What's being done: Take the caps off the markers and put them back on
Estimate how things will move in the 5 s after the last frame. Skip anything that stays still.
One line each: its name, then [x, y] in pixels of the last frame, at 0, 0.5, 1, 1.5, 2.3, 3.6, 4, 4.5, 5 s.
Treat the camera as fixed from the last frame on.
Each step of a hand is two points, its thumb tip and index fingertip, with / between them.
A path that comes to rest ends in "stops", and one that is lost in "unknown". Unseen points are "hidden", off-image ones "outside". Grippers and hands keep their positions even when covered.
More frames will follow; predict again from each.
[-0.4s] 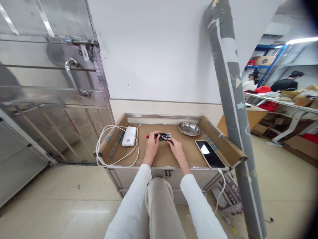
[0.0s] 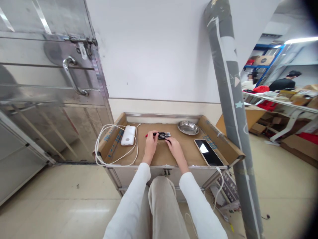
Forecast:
red-capped marker: [149, 135] [149, 135] [149, 135] [149, 135] [149, 135] [151, 133] [166, 137] [162, 134] [160, 134]
left hand: [157, 134]/[157, 133] [157, 135]/[157, 133] [163, 142]/[164, 142] [144, 148]/[150, 142] [161, 141]/[162, 141] [150, 136]/[148, 136] [164, 140]/[165, 137] [162, 137]/[160, 132] [157, 136]/[156, 133]
right hand: [167, 141]/[164, 140] [164, 142]/[161, 142] [170, 139]/[167, 137] [167, 142]/[164, 139] [170, 143]/[167, 142] [167, 141]/[163, 140] [169, 140]/[166, 133] [167, 141]/[163, 135] [169, 139]/[166, 138]

